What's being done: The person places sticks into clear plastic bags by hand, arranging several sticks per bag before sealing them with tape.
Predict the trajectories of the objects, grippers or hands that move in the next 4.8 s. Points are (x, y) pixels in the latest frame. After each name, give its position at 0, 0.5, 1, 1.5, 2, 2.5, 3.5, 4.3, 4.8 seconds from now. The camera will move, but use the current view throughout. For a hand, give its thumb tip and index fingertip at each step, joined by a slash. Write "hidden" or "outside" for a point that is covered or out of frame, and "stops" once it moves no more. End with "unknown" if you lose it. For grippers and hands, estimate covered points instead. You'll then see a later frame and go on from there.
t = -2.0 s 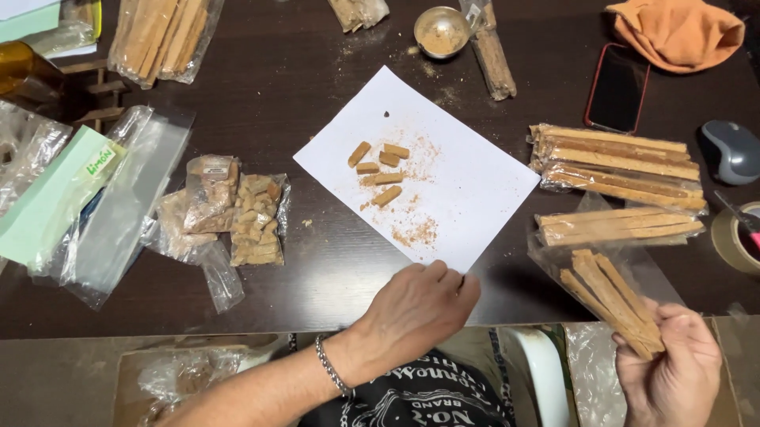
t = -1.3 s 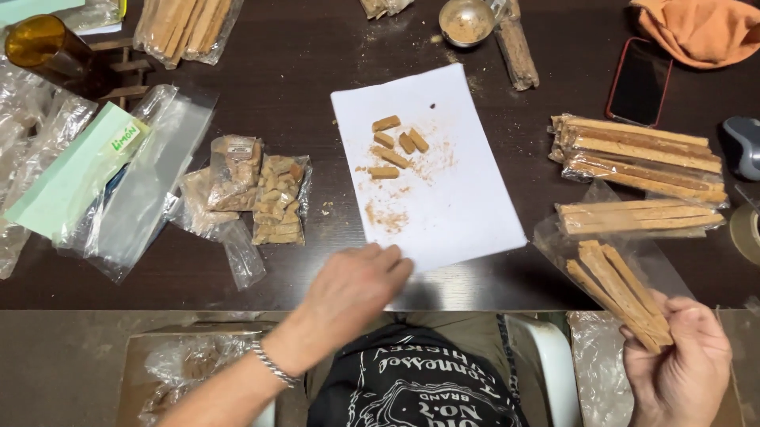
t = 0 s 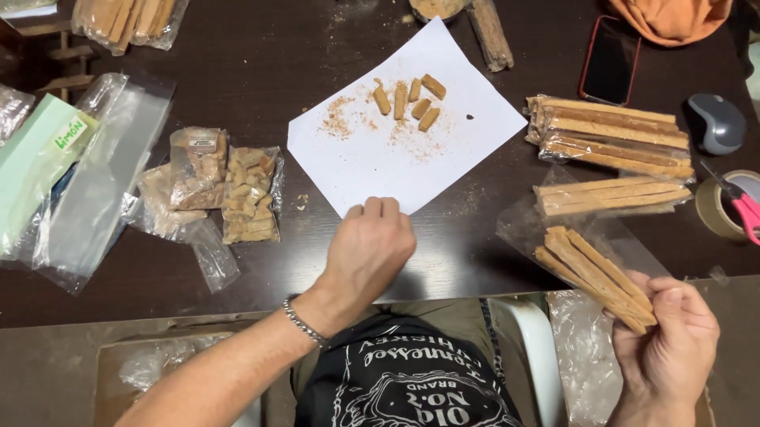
white paper sheet with stick pieces: (407, 125) (393, 194) stops
clear plastic bag of long sticks: (595, 276) (532, 275) (429, 260) (402, 265) (422, 281) (409, 283) (389, 228) (397, 215) (439, 231)
left hand: (375, 223)/(385, 239) (342, 296)/(329, 251) (364, 242)/(368, 240) (313, 257)/(318, 242) (404, 268)/(414, 266) (312, 259)/(327, 253) (417, 263)/(406, 213) (420, 236)/(425, 202) (440, 274)/(435, 279)
right hand: (669, 286)/(652, 286) (604, 272)/(591, 270) (503, 230)/(488, 231) (478, 239)/(455, 234) (486, 279)/(435, 260) (476, 270)/(452, 266) (483, 263)/(475, 278) (508, 245)/(488, 191) (435, 216)/(417, 197)

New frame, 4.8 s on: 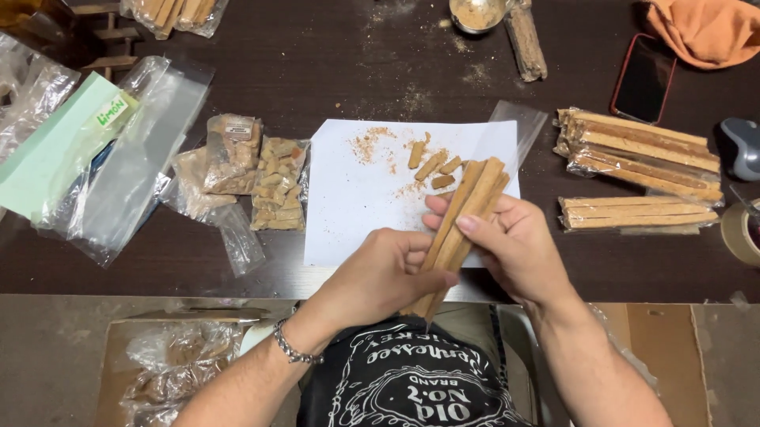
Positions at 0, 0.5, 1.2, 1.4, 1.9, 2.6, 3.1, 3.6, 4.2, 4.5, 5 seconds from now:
clear plastic bag of long sticks: (460, 237) (460, 241) (463, 222) (484, 205) (479, 189) (459, 202) (449, 191) (452, 201) (450, 202) (464, 190) (450, 201)
left hand: (458, 279)/(453, 284) (457, 285)/(453, 294) (425, 284)/(440, 278) (388, 311)/(396, 291) (333, 339)/(329, 365) (284, 320)/(299, 330) (402, 315)/(405, 344) (409, 265)/(407, 300) (407, 262)/(388, 307) (373, 277)/(359, 291) (427, 294)/(421, 221)
right hand: (457, 223)/(439, 203) (456, 236)/(442, 216) (460, 220)/(449, 210) (486, 204)/(475, 186) (484, 181)/(472, 165) (453, 216)/(444, 190) (448, 192)/(440, 171) (451, 202)/(442, 180) (446, 210)/(441, 191) (463, 190)/(458, 166) (450, 201)/(438, 173)

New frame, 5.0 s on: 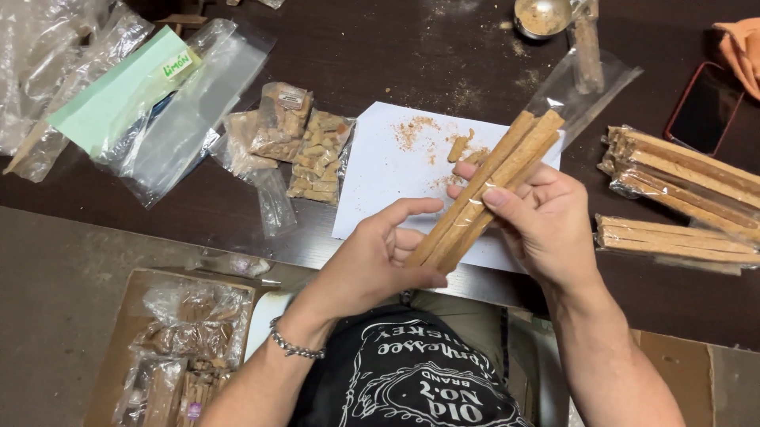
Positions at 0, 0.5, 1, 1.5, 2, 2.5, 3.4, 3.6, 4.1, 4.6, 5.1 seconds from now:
clear plastic bag of long sticks: (484, 196) (478, 196) (474, 211) (470, 218) (505, 212) (525, 206) (499, 258) (491, 263) (464, 293) (493, 278) (500, 305)
left hand: (447, 282)/(451, 211) (454, 266)/(454, 198) (454, 273)/(458, 219) (456, 280)/(464, 253) (484, 262)/(493, 204) (534, 228)/(534, 214) (520, 264)/(518, 232) (509, 233)/(499, 181) (505, 238)/(500, 234) (499, 220)/(502, 172) (488, 166)/(502, 158)
right hand: (486, 195)/(477, 167) (475, 199)/(465, 170) (499, 198)/(483, 141) (504, 177)/(491, 150) (563, 145)/(525, 134) (557, 157)/(518, 140) (539, 201)/(516, 191) (515, 206)/(502, 198) (502, 246)/(478, 232) (470, 280)/(465, 243) (479, 307)/(460, 280)

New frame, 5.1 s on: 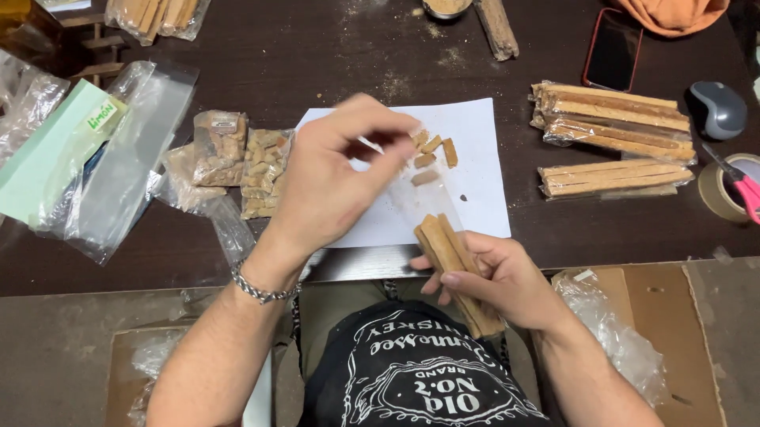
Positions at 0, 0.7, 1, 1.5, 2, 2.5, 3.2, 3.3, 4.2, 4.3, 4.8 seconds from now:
clear plastic bag of long sticks: (457, 270) (448, 256) (442, 289) (433, 312) (452, 311) (468, 305) (471, 296) (464, 315) (443, 316) (443, 318) (446, 323)
left hand: (411, 143)/(421, 132) (429, 196)/(430, 190) (428, 216)/(438, 212) (437, 270)/(432, 269) (469, 277)/(471, 272) (469, 318)/(493, 290) (463, 348)/(463, 340) (416, 368)/(414, 344) (297, 351)/(309, 370) (377, 365)/(396, 365) (450, 291)/(426, 343)
right hand: (442, 278)/(421, 257) (422, 270)/(416, 237) (424, 289)/(413, 270) (416, 304)/(421, 301) (492, 284)/(444, 260) (480, 263)/(506, 311) (470, 266)/(466, 310) (475, 262)/(486, 310) (449, 267)/(476, 308) (445, 271)/(484, 305) (442, 276)/(472, 313)

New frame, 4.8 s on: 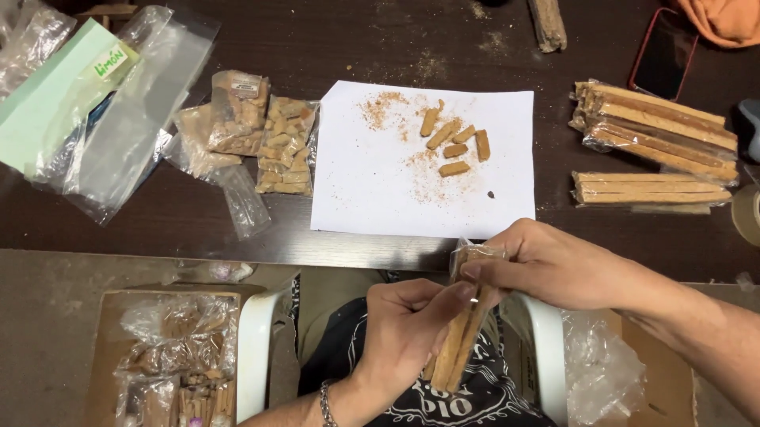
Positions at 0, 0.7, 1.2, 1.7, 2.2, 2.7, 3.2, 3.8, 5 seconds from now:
clear plastic bag of long sticks: (463, 318) (464, 323) (462, 326) (460, 328) (463, 330) (466, 324) (471, 296) (498, 223) (667, 165)
left hand: (471, 285)/(441, 336) (464, 352)/(439, 299) (474, 302)/(471, 280) (470, 320)/(461, 280) (459, 334)/(466, 279) (477, 332)/(479, 293) (475, 336)/(482, 285) (444, 248)/(484, 195) (568, 345)/(636, 291)
right hand: (464, 269)/(491, 310) (463, 281)/(489, 322) (463, 282)/(490, 325) (458, 288)/(498, 327) (462, 293)/(460, 331) (472, 264)/(471, 325) (485, 269)/(477, 299) (474, 319)/(469, 266) (600, 199)/(528, 208)

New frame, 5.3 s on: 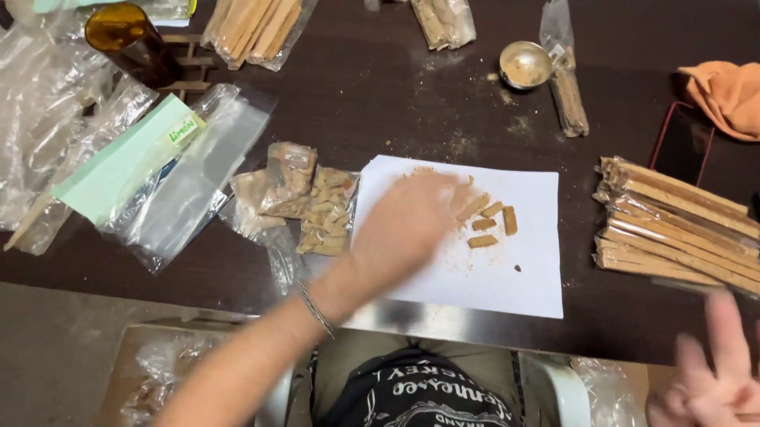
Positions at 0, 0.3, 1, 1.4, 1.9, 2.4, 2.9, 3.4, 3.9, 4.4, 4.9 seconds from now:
clear plastic bag of long sticks: (277, 28) (277, 28) outside (512, 166) (558, 303) (564, 334) (527, 273) (486, 261) (452, 255) (469, 232) (446, 215)
left hand: (465, 197)/(470, 206) (292, 47)/(286, 24) (314, 11)/(316, 5) (474, 226)/(500, 202) (512, 336)/(521, 311) (533, 342)/(524, 329) (479, 319)/(473, 279) (375, 268)/(379, 266) (358, 221)/(351, 222) (346, 105)/(340, 119) (310, 89)/(304, 99)
right hand: (696, 391)/(725, 306) (623, 367)/(598, 352) (587, 287)/(572, 277) (538, 180)/(530, 111) (590, 235)/(579, 228) (753, 182)/(648, 120) (517, 253)/(518, 199) (495, 245)/(498, 204) (532, 251)/(519, 233) (529, 268)/(510, 245) (530, 273)/(526, 246)

